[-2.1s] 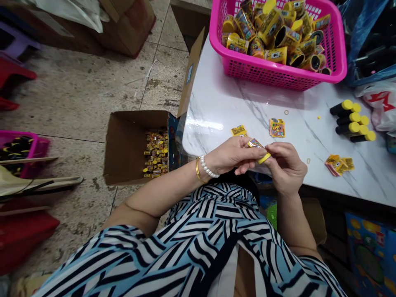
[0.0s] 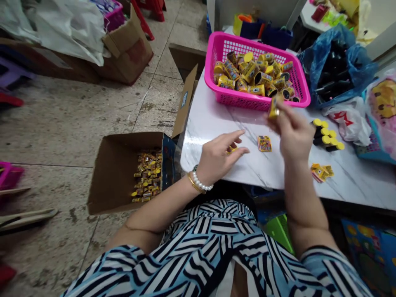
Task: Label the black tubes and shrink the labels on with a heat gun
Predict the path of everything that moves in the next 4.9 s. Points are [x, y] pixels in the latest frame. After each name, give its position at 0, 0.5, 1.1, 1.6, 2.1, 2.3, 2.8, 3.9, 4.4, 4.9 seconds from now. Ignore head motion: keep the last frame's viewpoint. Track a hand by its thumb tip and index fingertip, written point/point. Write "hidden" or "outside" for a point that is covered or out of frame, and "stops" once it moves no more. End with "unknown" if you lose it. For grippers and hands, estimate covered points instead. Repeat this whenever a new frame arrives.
yellow printed label sleeve: [231, 148] [238, 153] [259, 166] [246, 168] [256, 166] [256, 164] [255, 169] [253, 167] [252, 168] [257, 162]
left hand: [246, 151]/[245, 137] [238, 149]/[236, 154] [258, 158]/[251, 161] [249, 163]/[243, 166] [250, 161]/[247, 170] [253, 169]/[251, 167] [250, 166]/[247, 166] [249, 169]/[245, 168] [252, 165]/[247, 164] [259, 164]/[248, 162]
right hand: [281, 113]/[271, 107] [303, 149]/[300, 143] [252, 172]/[256, 167] [265, 170]/[262, 165] [261, 162]/[255, 171] [259, 164]/[256, 174] [259, 169]/[259, 182] [250, 169]/[249, 172] [318, 144]/[319, 140] [338, 154]/[348, 145]

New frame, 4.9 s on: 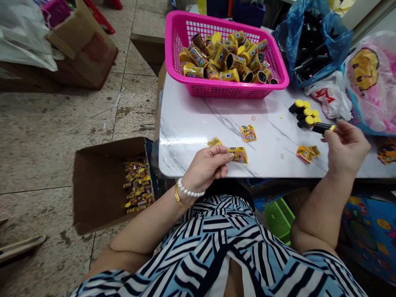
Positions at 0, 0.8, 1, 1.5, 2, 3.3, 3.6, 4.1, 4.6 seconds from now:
yellow printed label sleeve: [238, 154] [245, 152] [243, 152] [242, 149] [245, 149] [244, 169] [243, 163] [236, 159] [233, 156]
black tube with yellow cap: [324, 129] [269, 154] [266, 154] [258, 151] [260, 149] [249, 171] [245, 164] [238, 160] [233, 156]
left hand: [239, 157]/[230, 155] [248, 151]/[239, 153] [248, 148]/[240, 151] [244, 147]/[238, 149] [248, 147]/[242, 152] [251, 180]/[254, 165] [254, 174]/[254, 159] [246, 164]/[244, 159] [245, 162]/[240, 157]
right hand: [323, 133]/[331, 122] [270, 158]/[271, 146] [270, 158]/[271, 145] [263, 154]/[264, 144] [263, 151]/[264, 144] [256, 179]/[257, 166] [255, 171]/[256, 160] [243, 169]/[246, 157] [241, 168]/[245, 154]

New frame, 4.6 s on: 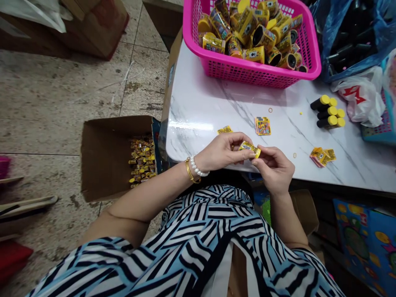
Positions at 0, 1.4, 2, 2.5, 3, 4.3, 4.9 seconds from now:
yellow printed label sleeve: [247, 148] [243, 150] [305, 138] [350, 130] [252, 150] [153, 173] hidden
black tube with yellow cap: [250, 149] [245, 152] [307, 139] [351, 130] [252, 150] [153, 173] hidden
left hand: [261, 157]/[255, 151] [257, 144]/[248, 164] [233, 138]/[230, 135] [242, 141]/[239, 138] [252, 160]/[248, 146] [143, 172]/[154, 163] unknown
right hand: [253, 163]/[261, 148] [250, 161]/[248, 146] [361, 89]/[363, 80] [349, 134]/[369, 120] [253, 160]/[265, 134] [270, 145]/[270, 137] unknown

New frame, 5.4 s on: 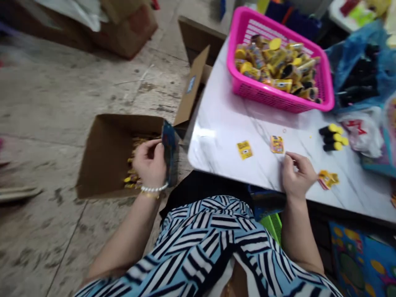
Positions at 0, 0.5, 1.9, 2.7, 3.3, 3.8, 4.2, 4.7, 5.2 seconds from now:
yellow printed label sleeve: [244, 149] [247, 149] [262, 166] [266, 167] [258, 167] [267, 155] [268, 151] [272, 152] [269, 164]
black tube with yellow cap: [332, 147] [332, 147] [332, 147] [332, 147] [332, 147] [332, 147] [339, 147] [291, 156] [297, 160]
left hand: [165, 145]/[165, 143] [250, 151]/[247, 152] [257, 167]/[265, 168] [264, 169]/[261, 164] [268, 171]/[260, 169] [279, 158]/[270, 157] [281, 154]/[272, 150] [281, 153]/[272, 151] [275, 169]/[276, 166]
right hand: [289, 157]/[288, 153] [281, 150]/[279, 147] [279, 180]/[274, 174] [272, 174]/[264, 172] [291, 172]/[285, 172] [345, 158]/[340, 158] [340, 145]/[349, 145] [300, 163]/[302, 152] [308, 163]/[306, 154]

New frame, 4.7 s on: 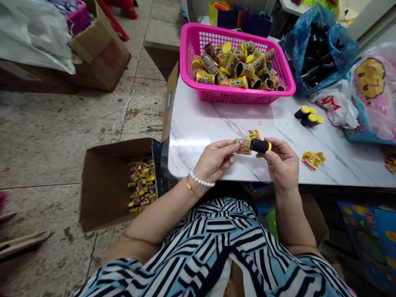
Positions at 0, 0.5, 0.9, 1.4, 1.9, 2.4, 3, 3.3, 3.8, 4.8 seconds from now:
yellow printed label sleeve: [243, 146] [244, 158] [239, 156] [238, 174] [241, 164] [239, 168] [235, 170] [230, 163] [244, 153] [237, 161]
black tube with yellow cap: [260, 146] [266, 148] [267, 142] [267, 142] [267, 142] [267, 142] [267, 142] [267, 142] [262, 156] [240, 162]
left hand: [244, 145]/[239, 146] [247, 162]/[248, 159] [238, 159]/[243, 158] [240, 165]/[246, 154] [238, 171]/[238, 171] [232, 168]/[230, 167] [233, 175]/[231, 171] [231, 161]/[228, 163] [246, 151]/[238, 154] [247, 172]/[244, 156]
right hand: [264, 151]/[266, 140] [272, 149]/[271, 140] [268, 147]/[267, 133] [242, 168]/[246, 155] [245, 171]/[252, 164] [239, 175]/[244, 162] [236, 176]/[243, 154] [267, 146]/[270, 133] [269, 160]/[269, 147] [249, 171]/[253, 159]

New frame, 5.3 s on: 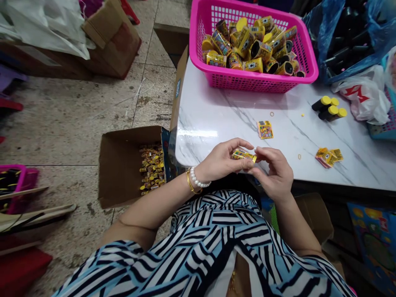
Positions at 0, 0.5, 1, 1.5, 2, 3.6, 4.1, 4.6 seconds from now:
yellow printed label sleeve: [244, 154] [244, 157] [238, 156] [240, 152] [244, 146] hidden hidden [193, 54]
black tube with yellow cap: [246, 155] [246, 158] [241, 158] [241, 154] [246, 147] hidden hidden [196, 58]
left hand: [258, 163]/[254, 153] [256, 160]/[252, 152] [252, 151]/[243, 166] [242, 149]/[240, 156] [252, 152]/[250, 134] unknown
right hand: [250, 168]/[255, 152] [256, 155]/[256, 146] [247, 163]/[249, 157] [247, 161]/[252, 149] [249, 156]/[256, 149] [345, 141]/[343, 139] unknown

